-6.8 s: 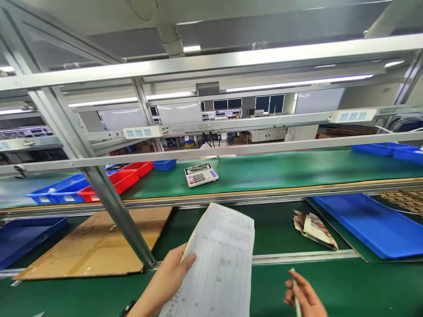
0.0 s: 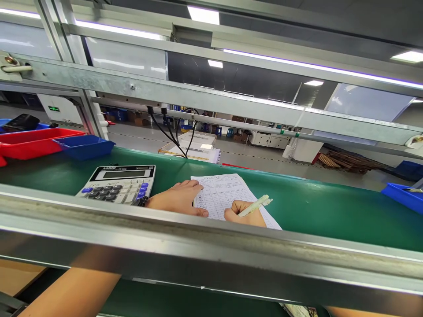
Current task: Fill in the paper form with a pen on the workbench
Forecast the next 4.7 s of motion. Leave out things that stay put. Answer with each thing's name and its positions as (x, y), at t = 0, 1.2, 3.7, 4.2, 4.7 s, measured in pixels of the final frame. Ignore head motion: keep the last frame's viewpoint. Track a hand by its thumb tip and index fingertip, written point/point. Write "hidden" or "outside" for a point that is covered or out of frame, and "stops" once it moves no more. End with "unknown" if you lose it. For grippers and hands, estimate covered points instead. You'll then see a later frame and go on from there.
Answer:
pale green pen: hidden (255, 209) (254, 210) (253, 210) (272, 199)

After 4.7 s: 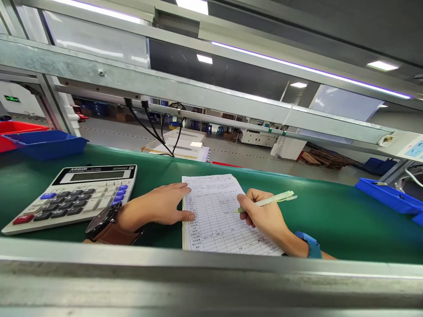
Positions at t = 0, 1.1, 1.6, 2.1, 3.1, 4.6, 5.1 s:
pale green pen: (264, 202) (257, 208) (257, 207) (257, 207) (257, 206) (263, 204) (265, 202)
right hand: (236, 196)/(248, 211) (233, 211)/(243, 221) (235, 208)/(244, 219) (234, 210)/(244, 220) (237, 208)/(246, 218) (243, 207)/(251, 215) (240, 196)/(246, 209)

